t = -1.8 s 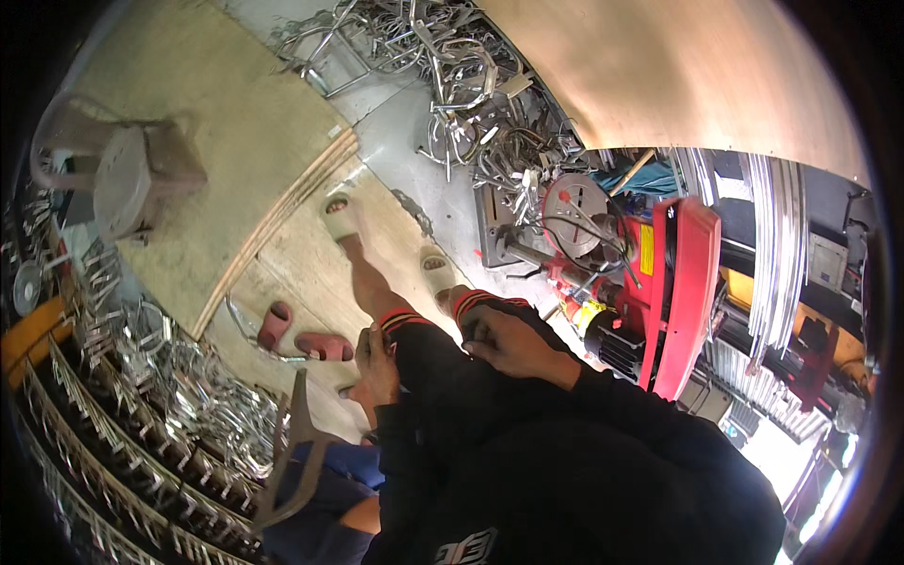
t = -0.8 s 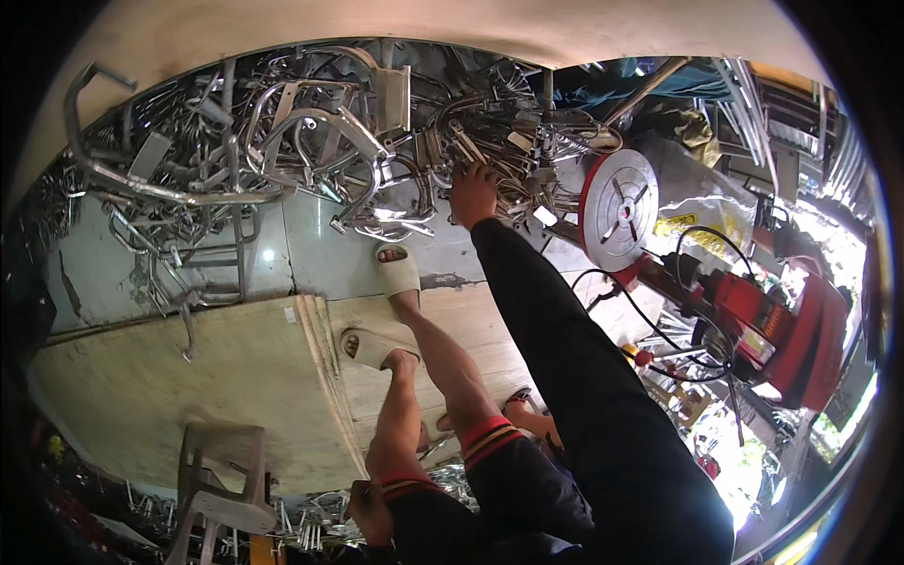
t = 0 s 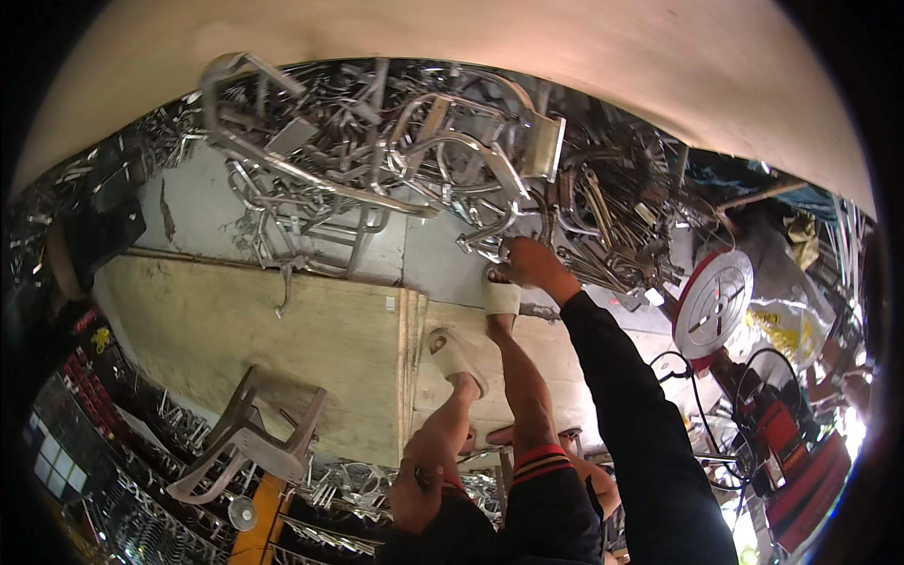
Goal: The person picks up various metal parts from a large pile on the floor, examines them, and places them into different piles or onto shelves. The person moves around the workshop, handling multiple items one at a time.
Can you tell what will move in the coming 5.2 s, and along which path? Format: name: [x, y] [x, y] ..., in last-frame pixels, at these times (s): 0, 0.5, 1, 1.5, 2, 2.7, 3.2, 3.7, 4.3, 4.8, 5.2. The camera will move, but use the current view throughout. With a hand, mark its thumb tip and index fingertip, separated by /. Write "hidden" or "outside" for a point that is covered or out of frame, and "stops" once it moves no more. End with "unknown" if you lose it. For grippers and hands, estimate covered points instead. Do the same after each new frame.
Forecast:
chrome kickstand with wire loop: hidden hidden hidden hidden hidden hidden [194, 145] [181, 140] [177, 147] [167, 150] [183, 133]
left hand: [440, 467]/[425, 469] [462, 471]/[449, 464] [292, 434]/[288, 438] [251, 443]/[246, 446] [174, 374]/[174, 376] [165, 252]/[166, 248] [182, 268]/[182, 261] [183, 261]/[181, 255] [181, 264]/[185, 255] [171, 237]/[171, 236] [174, 250]/[174, 251]
right hand: [502, 265]/[506, 248] [434, 225]/[443, 182] [409, 381]/[408, 361] [235, 371]/[230, 349] [259, 328]/[268, 307] [220, 114]/[221, 96] [186, 144]/[195, 148] [175, 139]/[179, 145] [175, 137]/[176, 145] [162, 145]/[163, 154] [171, 146]/[184, 138]

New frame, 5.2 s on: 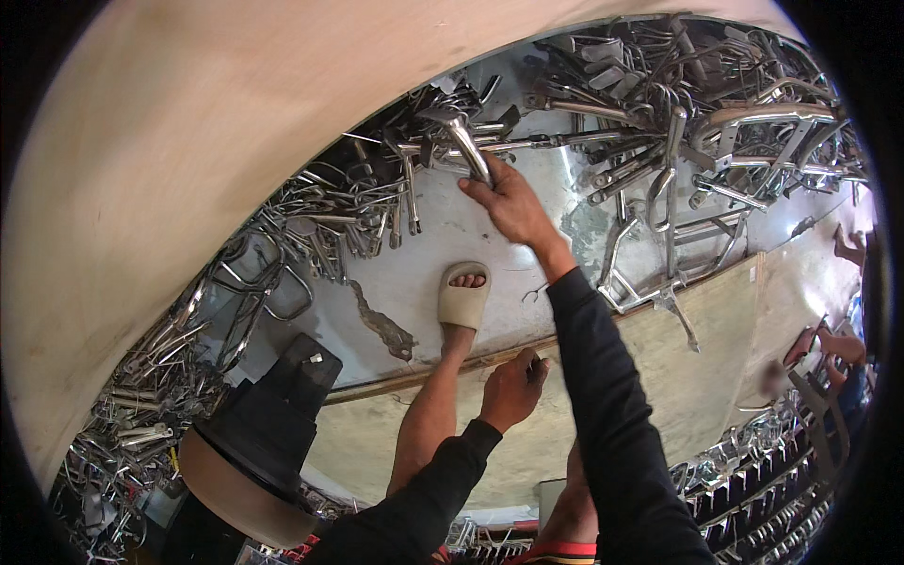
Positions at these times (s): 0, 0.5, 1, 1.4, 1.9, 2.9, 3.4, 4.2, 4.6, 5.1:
chrome kickstand with wire loop: [470, 151] [542, 170] [606, 299] [713, 388] [764, 434] [720, 436] [521, 379] [420, 308] [419, 307] [400, 302]
chrome kickstand with wire loop: hidden hidden hidden hidden hidden hidden hidden [481, 187] [436, 166] [553, 248]
small dark pliers: [534, 369] [549, 376] [526, 367] [645, 425] [731, 468] [641, 523] [479, 486] [437, 410] [435, 409] hidden
left hand: [547, 363]/[534, 366] [564, 370]/[547, 375] [547, 356]/[546, 348] [672, 422]/[655, 415] [757, 439]/[743, 436] [681, 479]/[669, 474] [518, 439]/[514, 445] [444, 358]/[443, 373] [442, 356]/[443, 368] [435, 357]/[431, 364]
right hand: [462, 182]/[465, 164] [546, 167]/[532, 164] [616, 309]/[603, 287] [726, 398]/[721, 372] [776, 437]/[774, 417] [761, 399]/[757, 386] [541, 318]/[535, 311] [463, 179]/[463, 174] [467, 184]/[451, 177] [536, 247]/[551, 233]

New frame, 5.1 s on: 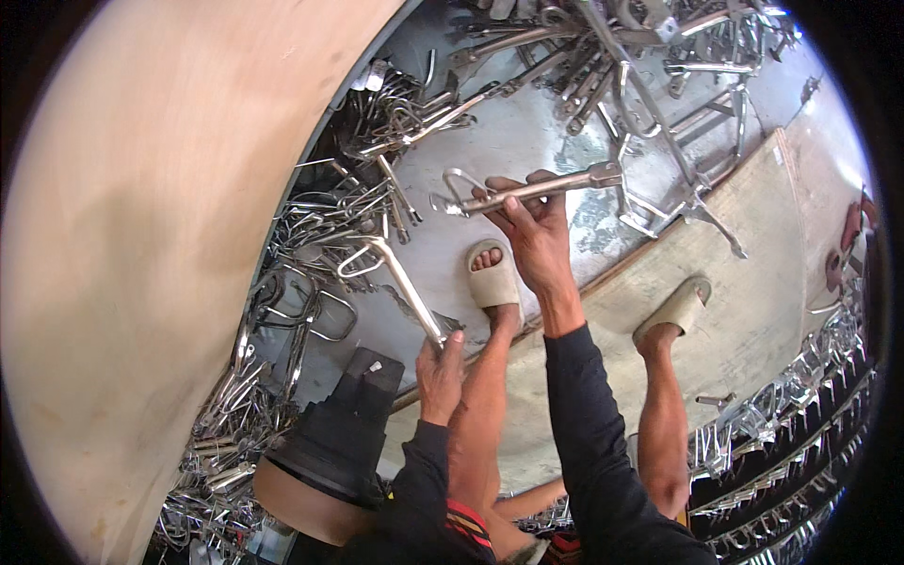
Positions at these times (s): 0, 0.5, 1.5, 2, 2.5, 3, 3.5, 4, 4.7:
chrome kickstand with wire loop: [410, 292] [479, 289] [535, 285] [537, 290] [504, 286] [459, 303] [420, 295] [454, 298] [463, 229]
chrome kickstand with wire loop: [530, 192] [648, 244] [696, 268] [679, 252] [646, 257] [586, 279] [558, 288] [543, 244] [496, 182]
small dark pliers: hidden hidden hidden hidden hidden [478, 424] [464, 420] [484, 400] [462, 282]
left hand: [456, 336]/[458, 343] [519, 358]/[508, 361] [560, 366]/[535, 370] [541, 369]/[518, 380] [522, 367]/[523, 367] [465, 358]/[498, 359] [458, 353]/[472, 343] [471, 342]/[485, 331] [487, 279]/[486, 265]
right hand: [510, 198]/[524, 178] [630, 261]/[642, 231] [676, 283]/[698, 259] [667, 257]/[677, 232] [636, 267]/[635, 241] [572, 296]/[570, 270] [535, 310]/[534, 288] [525, 266]/[534, 261] [502, 201]/[513, 186]

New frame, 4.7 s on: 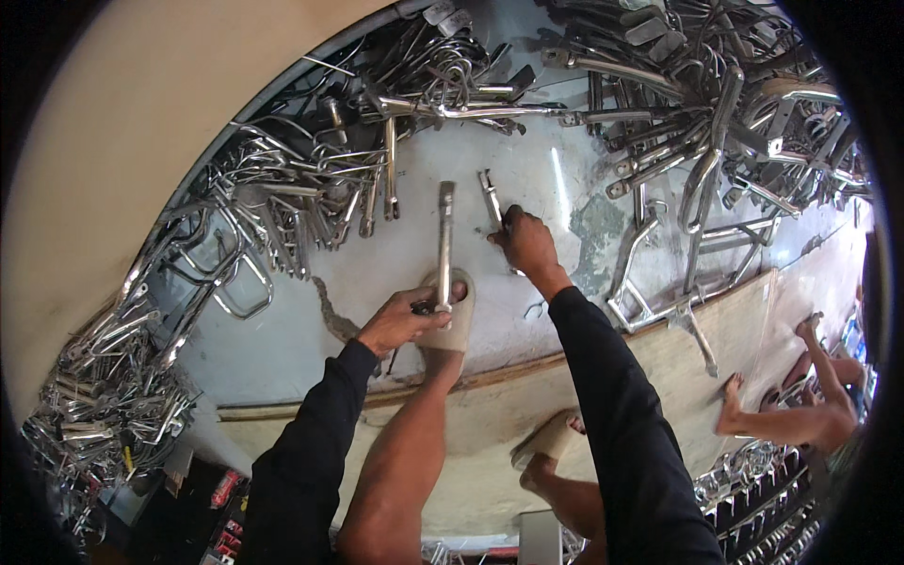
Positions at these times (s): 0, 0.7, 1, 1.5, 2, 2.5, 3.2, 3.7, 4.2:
chrome kickstand with wire loop: [445, 247] [428, 247] [431, 253] [429, 250] [417, 254] [434, 263] [438, 271] [451, 265] [471, 244]
chrome kickstand with wire loop: [480, 112] [466, 117] [480, 126] [464, 123] [497, 143] [514, 241] [537, 269] [536, 263] [534, 238]
small dark pliers: [418, 309] [426, 305] [432, 310] [434, 311] [431, 312] [441, 316] [440, 320] [453, 315] hidden
left hand: [452, 316]/[453, 299] [453, 304]/[452, 292] [457, 308]/[455, 294] [461, 307]/[457, 288] [456, 310]/[458, 291] [462, 313]/[463, 308] [456, 315]/[462, 310] [472, 313]/[477, 309] [494, 284]/[486, 277]
right hand: [494, 235]/[512, 224] [509, 138]/[507, 119] [508, 152]/[510, 130] [487, 154]/[494, 129] [495, 156]/[479, 149] [535, 263]/[532, 239] [551, 245]/[553, 226] [553, 226]/[541, 211] [521, 202]/[524, 204]

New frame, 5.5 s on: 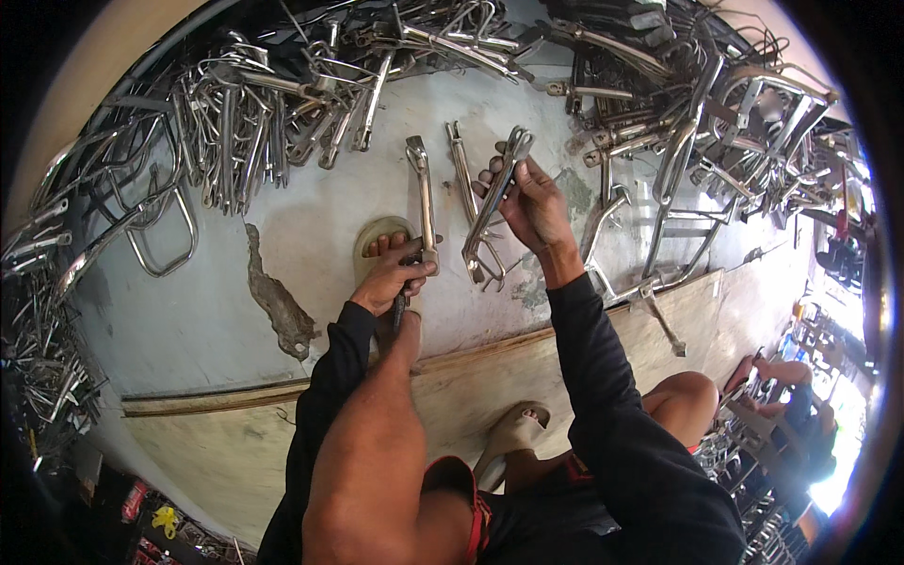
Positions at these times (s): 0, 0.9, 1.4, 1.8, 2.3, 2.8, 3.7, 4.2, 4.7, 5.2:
chrome kickstand with wire loop: [425, 201] [425, 175] [439, 169] [439, 169] [439, 169] hidden hidden hidden hidden hidden
chrome kickstand with wire loop: [493, 202] [545, 173] [574, 195] [671, 324] [751, 499] [821, 413] [854, 340] [863, 323] [861, 322] [856, 318]
small dark pliers: [401, 299] [398, 273] [423, 210] [601, 364] [774, 488] [816, 407] hidden hidden hidden hidden
left hand: [434, 265]/[440, 246] [439, 233]/[423, 216] [447, 222]/[430, 210] [665, 259]/[634, 265] [778, 467]/[769, 455] [808, 383]/[802, 380] [852, 327]/[849, 325] [868, 312]/[864, 309] [865, 294]/[861, 291] [853, 248]/[851, 241]
right hand: [523, 162]/[497, 148] [573, 147]/[565, 134] [617, 185]/[606, 180] [702, 345]/[688, 336] [741, 516]/[734, 517] [813, 440]/[811, 438] [850, 362]/[850, 358] [860, 339]/[859, 330] [860, 330]/[859, 326] [855, 326]/[855, 322]

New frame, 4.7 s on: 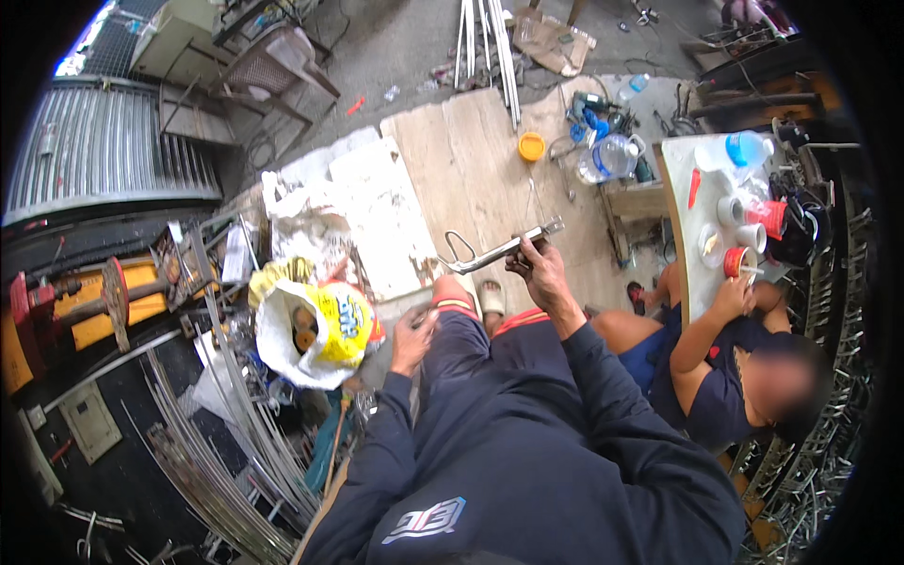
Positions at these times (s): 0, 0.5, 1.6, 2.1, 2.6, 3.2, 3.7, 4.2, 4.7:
chrome kickstand with wire loop: [501, 251] [500, 141] outside hidden hidden hidden hidden hidden hidden
left hand: [433, 316]/[432, 309] [364, 259]/[358, 263] outside outside outside unknown
right hand: [525, 239]/[516, 241] [521, 128]/[511, 133] outside unknown

